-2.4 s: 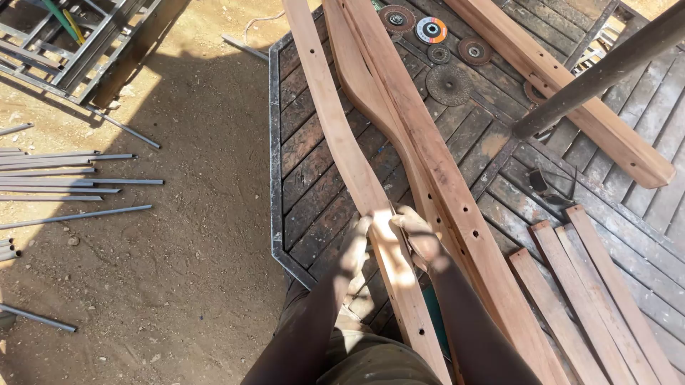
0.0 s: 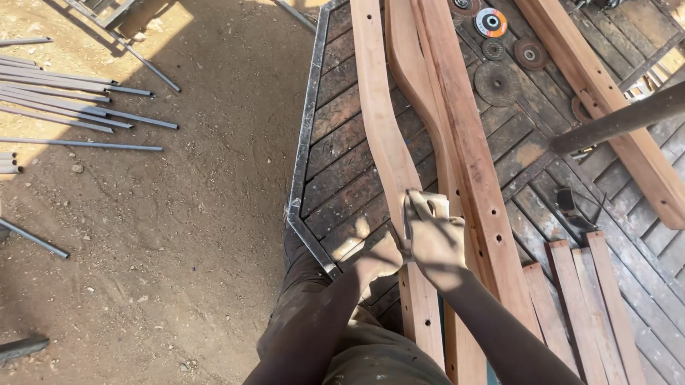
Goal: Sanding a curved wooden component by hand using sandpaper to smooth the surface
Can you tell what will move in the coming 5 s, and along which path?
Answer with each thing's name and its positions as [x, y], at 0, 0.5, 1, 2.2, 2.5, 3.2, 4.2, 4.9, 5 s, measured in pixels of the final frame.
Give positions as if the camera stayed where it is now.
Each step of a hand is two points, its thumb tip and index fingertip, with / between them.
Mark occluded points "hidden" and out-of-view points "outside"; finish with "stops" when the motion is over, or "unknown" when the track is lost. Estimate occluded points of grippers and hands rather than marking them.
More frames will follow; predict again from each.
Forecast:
long curved wooden slat with drilled holes: [386, 144] [382, 149] [387, 152] [401, 155] [389, 146] [392, 142] [390, 134] [389, 156] [392, 157]
folded sheet of sandpaper: [428, 210] [415, 215] [416, 240] [448, 243] [431, 247] [419, 231] [412, 226] [408, 243] [413, 234]
left hand: [393, 255]/[386, 246] [392, 259]/[385, 249] [397, 253]/[389, 244] [451, 246]/[434, 242] [419, 229]/[411, 231] [401, 219]/[397, 229] [404, 202]/[386, 210] [396, 238]/[382, 236] [404, 254]/[398, 253]
right hand: [429, 222]/[410, 196] [401, 233]/[398, 202] [414, 254]/[405, 229] [473, 237]/[481, 236] [446, 225]/[454, 217] [415, 201]/[437, 196] [413, 188]/[426, 200] [414, 195]/[430, 207] [415, 195]/[433, 208]

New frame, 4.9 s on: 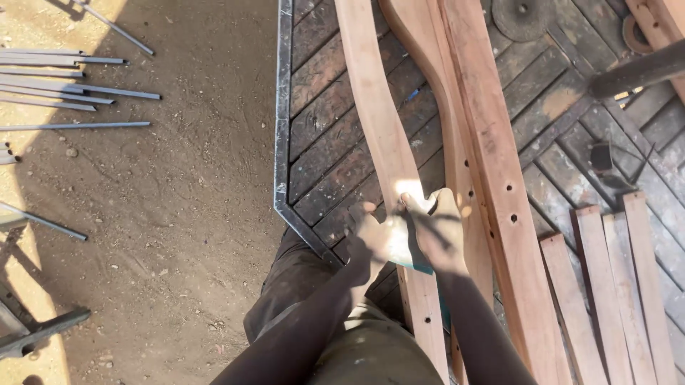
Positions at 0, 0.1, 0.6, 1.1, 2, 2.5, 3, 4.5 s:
long curved wooden slat with drilled holes: [382, 128] [387, 128] [379, 106] [387, 118] [382, 108] [383, 111] [380, 104] [376, 110]
folded sheet of sandpaper: [405, 237] [409, 227] [405, 213] [413, 220] [407, 213] [413, 212] [402, 211] [400, 209]
left hand: [395, 222]/[380, 218] [405, 237]/[400, 235] [380, 199]/[383, 206] [397, 189]/[378, 189] [396, 180]/[393, 201] [396, 184]/[390, 199] [389, 177]/[395, 200] [400, 176]/[397, 197]
right hand: [411, 181]/[431, 194] [411, 182]/[434, 194] [410, 194]/[430, 196] [409, 176]/[446, 175] [405, 169]/[423, 172] [407, 181]/[431, 182] [401, 163]/[434, 165] [404, 174]/[427, 167]

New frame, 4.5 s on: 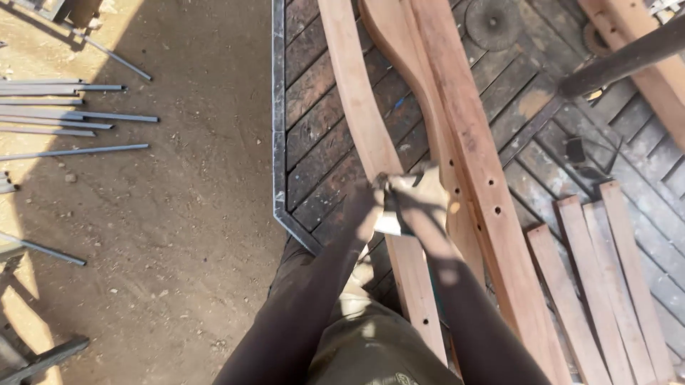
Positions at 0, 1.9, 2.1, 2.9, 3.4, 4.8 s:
long curved wooden slat with drilled holes: [365, 120] [369, 122] [372, 124] [371, 116] [366, 106] [369, 115]
folded sheet of sandpaper: [394, 209] [393, 217] [398, 221] [396, 186] [393, 175] [408, 194]
left hand: [392, 178]/[390, 198] [386, 187]/[384, 199] [386, 203]/[392, 202] [383, 175]/[381, 187] [381, 155]/[377, 179] [400, 176]/[377, 177]
right hand: [395, 176]/[416, 169] [418, 191]/[435, 193] [402, 194]/[417, 191] [397, 165]/[408, 160] [387, 152]/[395, 149] [396, 158]/[408, 163]

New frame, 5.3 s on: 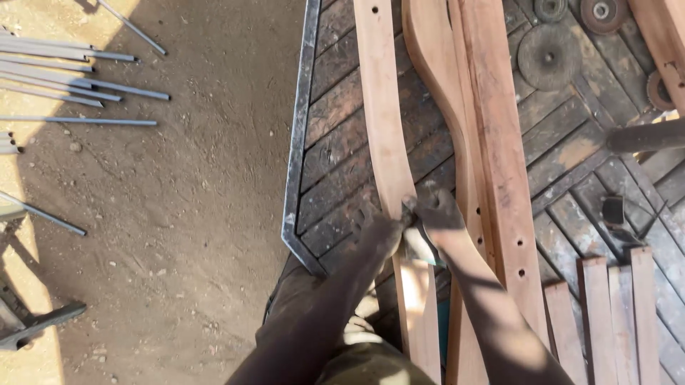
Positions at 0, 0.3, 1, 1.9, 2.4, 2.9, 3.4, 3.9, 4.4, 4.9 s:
long curved wooden slat with drilled holes: [389, 155] [391, 149] [386, 154] [388, 166] [383, 155] [372, 100] [368, 96] [372, 90] [367, 94] [375, 99]
folded sheet of sandpaper: [420, 242] [426, 246] [417, 254] [422, 295] [411, 289] [402, 236] [399, 218] [404, 194] [404, 200] [418, 205]
left hand: [406, 210]/[376, 197] [404, 229]/[396, 217] [405, 223]/[372, 209] [402, 230]/[393, 227] [393, 194]/[382, 204] [379, 126]/[372, 136] [390, 140]/[379, 128] [388, 128]/[370, 120] [388, 130]/[372, 120] [387, 122]/[371, 130]
right hand: [408, 194]/[426, 203] [410, 214]/[421, 217] [401, 217]/[418, 219] [407, 254]/[424, 259] [417, 257]/[412, 256] [394, 197]/[412, 206] [396, 173]/[409, 189] [400, 150]/[418, 168] [398, 151]/[411, 167] [406, 157]/[418, 173]

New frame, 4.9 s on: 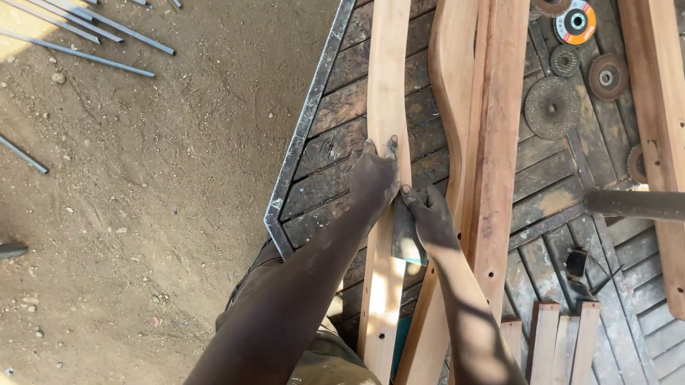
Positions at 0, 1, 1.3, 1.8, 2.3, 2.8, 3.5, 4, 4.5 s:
long curved wooden slat with drilled holes: [387, 123] [390, 109] [392, 112] [390, 108] [389, 107] [387, 110] [381, 102] [384, 106] [392, 106]
folded sheet of sandpaper: [406, 233] [406, 233] [407, 231] [408, 204] [404, 201] [401, 211] [397, 209] [398, 206] [423, 186]
left hand: [393, 146]/[375, 151] [398, 137]/[373, 147] [397, 136]/[374, 145] [389, 141]/[371, 146] [389, 145]/[372, 148] [384, 151]/[379, 153] [385, 127]/[368, 129] [392, 138]/[377, 133] [419, 233]/[414, 175]
right hand: [405, 185]/[412, 203] [413, 185]/[421, 206] [414, 182]/[424, 202] [410, 164]/[429, 171] [405, 167]/[419, 174] [382, 219]/[409, 180] [390, 229]/[392, 179] [395, 219]/[393, 181] [390, 214]/[391, 198]

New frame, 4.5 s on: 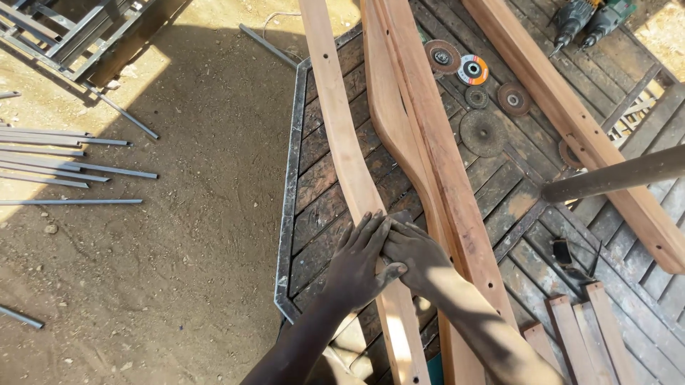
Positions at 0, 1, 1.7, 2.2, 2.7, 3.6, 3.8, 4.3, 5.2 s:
long curved wooden slat with drilled holes: [353, 174] [351, 179] [360, 213] [357, 209] [360, 214] [359, 209] [360, 214] [363, 211] [360, 196]
folded sheet of sandpaper: [398, 228] [376, 205] [381, 224] [372, 211] [383, 237] [380, 206] [388, 238] [391, 223] [383, 190]
left hand: [407, 267]/[388, 221] [375, 225]/[366, 201] [374, 249]/[369, 220] [361, 240]/[345, 212] [347, 250]/[346, 222] [345, 196]/[335, 176] [343, 192]/[336, 175] [339, 188]/[335, 172] [340, 161]/[332, 144]
right hand: [380, 260]/[377, 246] [367, 221]/[352, 213] [368, 248]/[358, 225] [357, 238]/[352, 208] [366, 262]/[360, 237] [367, 226]/[356, 208] [382, 256]/[366, 233] [372, 238]/[369, 219] [369, 210]/[362, 188]

